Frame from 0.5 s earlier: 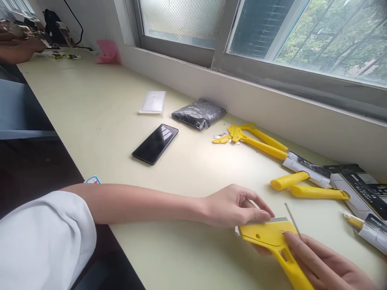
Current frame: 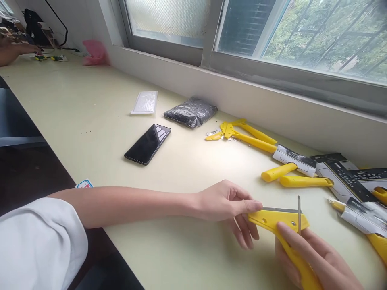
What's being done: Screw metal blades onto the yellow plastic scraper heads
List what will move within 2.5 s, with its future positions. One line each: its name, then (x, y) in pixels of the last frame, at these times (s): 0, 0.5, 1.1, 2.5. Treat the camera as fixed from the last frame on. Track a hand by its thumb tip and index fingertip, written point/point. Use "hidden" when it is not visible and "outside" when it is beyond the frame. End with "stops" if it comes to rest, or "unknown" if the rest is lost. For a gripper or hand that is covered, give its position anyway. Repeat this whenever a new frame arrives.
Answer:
yellow plastic scraper with metal blade: (282, 230) (288, 238) (291, 237) (281, 243)
small metal hex key: hidden (315, 227) (329, 228) (308, 221)
left hand: (272, 205)/(266, 223) (270, 223)/(266, 232) (269, 211)/(257, 225) (270, 239)/(264, 235)

